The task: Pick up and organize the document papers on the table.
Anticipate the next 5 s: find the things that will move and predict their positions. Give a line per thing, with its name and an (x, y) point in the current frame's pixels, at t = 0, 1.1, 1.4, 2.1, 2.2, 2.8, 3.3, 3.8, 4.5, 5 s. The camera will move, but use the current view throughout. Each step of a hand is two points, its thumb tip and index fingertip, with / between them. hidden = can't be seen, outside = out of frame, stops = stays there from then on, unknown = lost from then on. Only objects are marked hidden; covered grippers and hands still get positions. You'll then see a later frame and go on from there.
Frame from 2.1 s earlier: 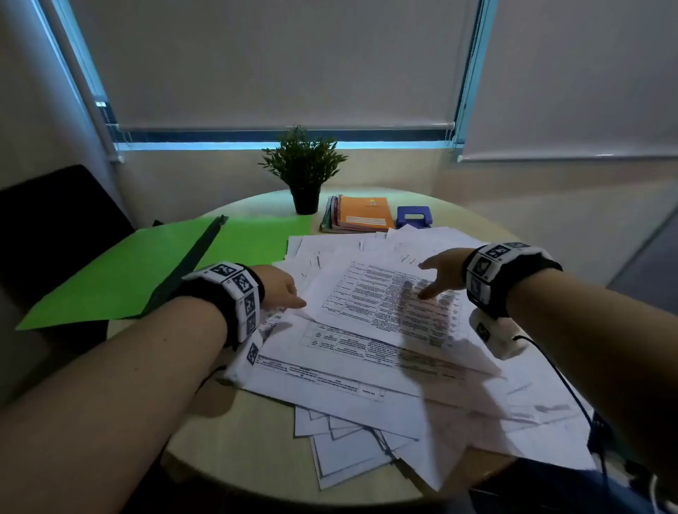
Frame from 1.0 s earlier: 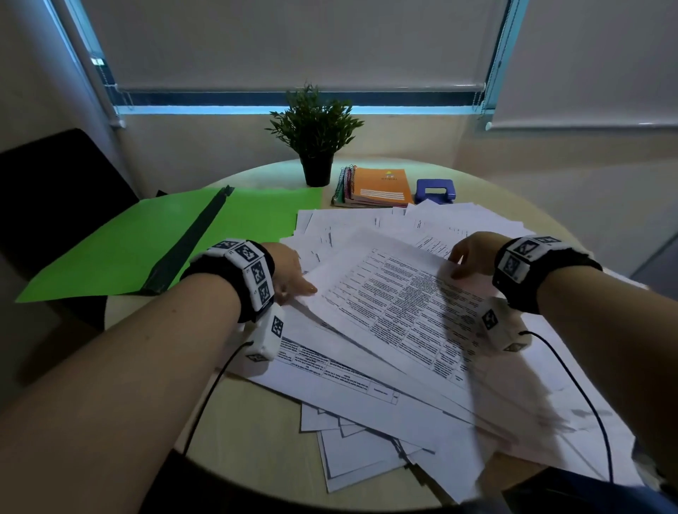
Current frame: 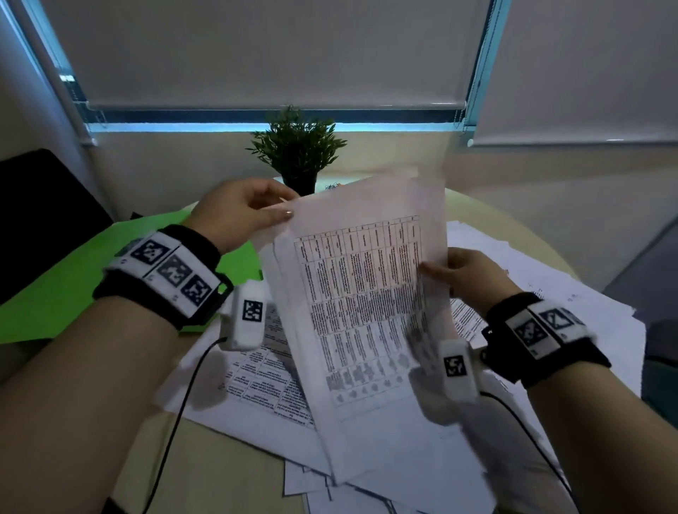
stack of printed papers: (360, 313) (384, 181) (371, 190) (343, 193) (313, 205) (247, 257) (273, 260) (346, 259) (324, 249) (333, 250)
printed paper sheets: (281, 397) (281, 397) (281, 397) (281, 397) (281, 397) (357, 376) (401, 243) (378, 105) hidden hidden
left hand: (292, 215)/(302, 199) (283, 192)/(280, 180) (294, 213)/(297, 208) (274, 208)/(269, 208) (246, 208)/(243, 200) (177, 243)/(181, 237) (211, 244)/(217, 240) (272, 224)/(275, 234) (254, 228)/(264, 225) (275, 232)/(276, 226)
right hand: (418, 262)/(418, 267) (461, 201)/(469, 196) (437, 222)/(441, 204) (424, 203)/(415, 219) (419, 210)/(408, 226) (363, 351)/(388, 336) (438, 282)/(434, 283) (421, 291)/(410, 277) (412, 271)/(391, 282) (419, 250)/(411, 262)

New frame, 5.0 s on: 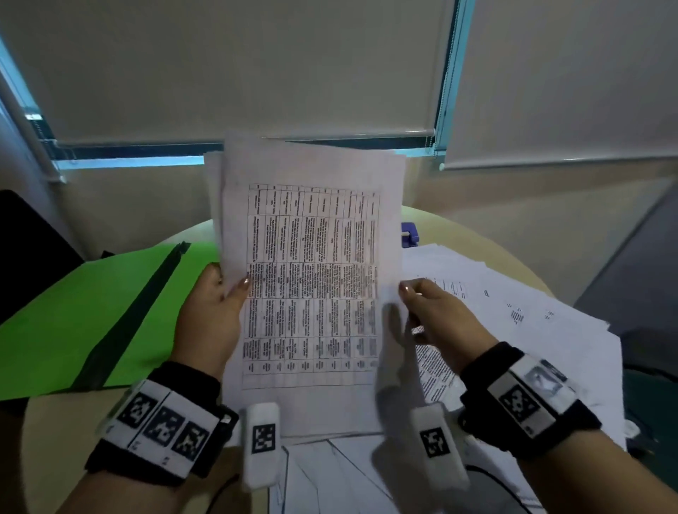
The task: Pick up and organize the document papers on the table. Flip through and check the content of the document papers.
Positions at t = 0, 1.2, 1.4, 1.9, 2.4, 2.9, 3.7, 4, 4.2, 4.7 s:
stack of printed papers: (311, 288) (247, 283) (233, 279) (204, 285) (236, 304) (254, 305) (209, 286) (223, 280) (239, 281) (325, 205)
printed paper sheets: (432, 366) (403, 361) (408, 357) (456, 373) (408, 416) (414, 423) (423, 314) (374, 302) (353, 278) hidden
left hand: (250, 274)/(251, 268) (188, 278)/(192, 277) (177, 272)/(178, 270) (148, 277)/(152, 284) (173, 293)/(177, 297) (191, 296)/(197, 288) (147, 281)/(149, 275) (192, 270)/(198, 262) (227, 269)/(235, 258) (259, 233)/(253, 225)
right hand: (397, 283)/(391, 295) (476, 311)/(486, 319) (482, 291)/(494, 305) (480, 272)/(485, 273) (409, 323)/(435, 312) (410, 364)/(432, 334) (468, 262)/(479, 270) (436, 256)/(433, 254) (417, 250)/(409, 242) (411, 196)/(421, 181)

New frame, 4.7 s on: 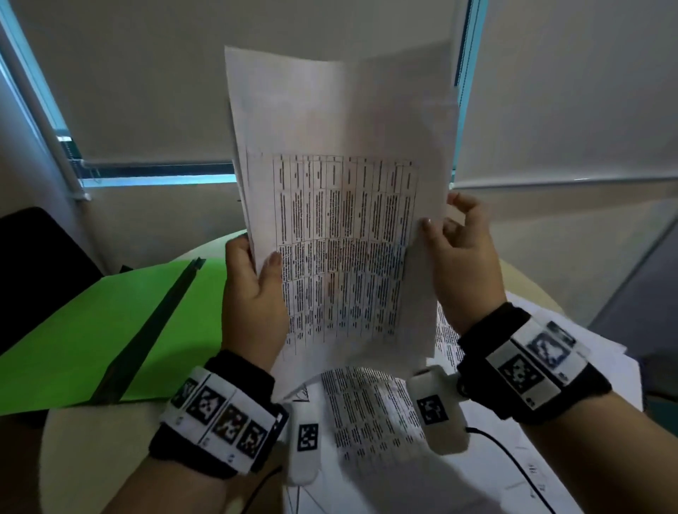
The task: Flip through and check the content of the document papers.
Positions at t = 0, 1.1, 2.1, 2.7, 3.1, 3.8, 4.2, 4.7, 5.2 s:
stack of printed papers: (341, 228) (260, 302) (223, 296) (198, 294) (210, 298) (226, 303) (235, 302) (239, 307) (227, 296)
printed paper sheets: (371, 413) (371, 413) (378, 379) (396, 398) (375, 434) (378, 407) (423, 364) (418, 366) (432, 309)
left hand: (277, 253)/(272, 246) (198, 300)/(198, 287) (169, 302)/(168, 292) (142, 302)/(142, 296) (154, 303)/(152, 290) (167, 305)/(166, 296) (174, 303)/(174, 292) (182, 305)/(183, 294) (170, 296)/(168, 284)
right hand: (424, 219)/(434, 205) (419, 344)/(435, 350) (423, 349)/(444, 350) (432, 350)/(450, 350) (392, 387)/(414, 359) (409, 354)/(440, 363) (467, 340)/(494, 347) (456, 353)/(484, 347) (468, 288)/(480, 296)

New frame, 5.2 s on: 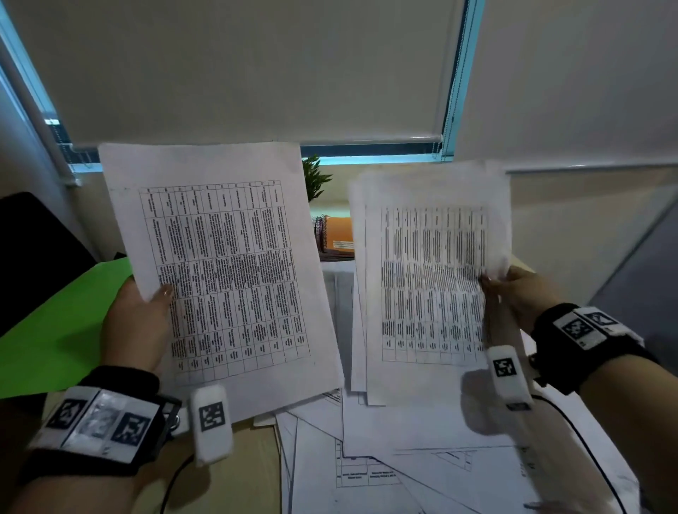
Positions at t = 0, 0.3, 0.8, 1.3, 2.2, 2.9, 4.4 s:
stack of printed papers: (225, 280) (237, 266) (354, 251) (357, 216) (345, 234) (292, 272) (255, 294)
printed paper sheets: (432, 286) (414, 266) hidden hidden hidden hidden hidden
printed paper sheets: (413, 424) (413, 424) (413, 424) (413, 424) (413, 424) (413, 424) (429, 265)
left hand: (167, 280)/(165, 267) (188, 265)/(188, 251) (259, 246)/(275, 246) (282, 245)/(288, 242) (288, 248)/(290, 251) (236, 267)/(235, 259) (208, 286)/(206, 275)
right hand: (465, 271)/(477, 280) (459, 261)/(450, 255) (420, 258)/(415, 249) (419, 237)/(417, 226) (404, 256)/(408, 249) (442, 291)/(455, 303) (469, 268)/(461, 268)

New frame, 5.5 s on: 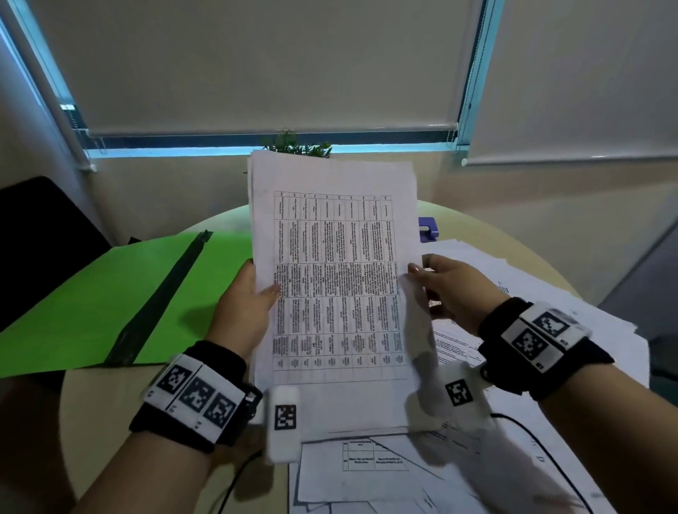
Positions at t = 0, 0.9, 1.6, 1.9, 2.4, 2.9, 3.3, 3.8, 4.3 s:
stack of printed papers: (335, 291) (279, 291) (282, 283) (285, 285) (282, 287) (279, 289) (252, 281) (268, 258) (353, 275)
printed paper sheets: (450, 350) (427, 387) (441, 346) (438, 352) (423, 344) (414, 334) (439, 290) (402, 276) (360, 270)
left hand: (275, 283)/(281, 266) (220, 288)/(222, 271) (228, 279)/(230, 265) (232, 278)/(234, 265) (224, 282)/(227, 264) (220, 285)/(224, 267) (200, 277)/(203, 263) (242, 258)/(244, 239) (296, 252)/(303, 236)
right hand: (405, 267)/(401, 273) (424, 336)/(454, 336) (504, 370)/(517, 372) (498, 349)/(525, 368) (457, 331)/(489, 330) (443, 309)/(457, 315) (487, 269)/(497, 276) (458, 249)/(446, 237) (428, 240)/(423, 231)

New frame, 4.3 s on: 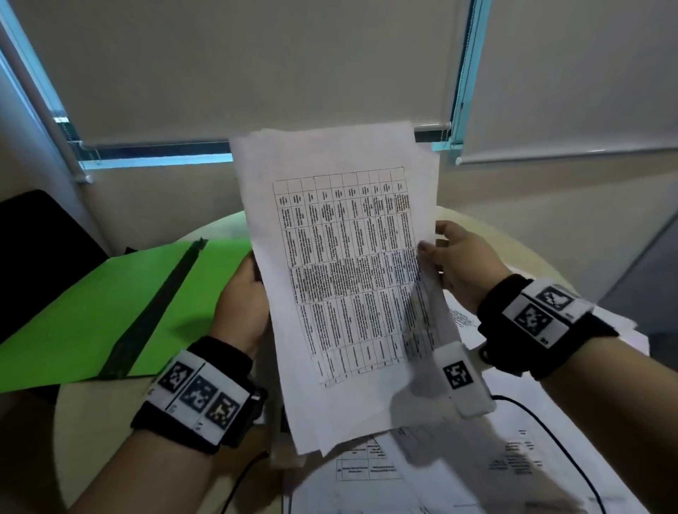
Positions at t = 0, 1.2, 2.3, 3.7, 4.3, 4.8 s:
stack of printed papers: (344, 281) (301, 281) (253, 264) (204, 202) (243, 214) (352, 226)
printed paper sheets: (434, 445) (434, 445) (442, 337) (434, 417) (381, 244) (360, 226)
left hand: (285, 259)/(292, 243) (235, 279)/(242, 266) (185, 272)/(187, 253) (150, 241)/(144, 237) (225, 245)/(231, 217) (274, 257)/(293, 232)
right hand: (419, 243)/(413, 234) (450, 308)/(466, 298) (467, 282)/(463, 271) (434, 351)/(444, 328) (462, 234)/(460, 213) (422, 227)/(429, 225)

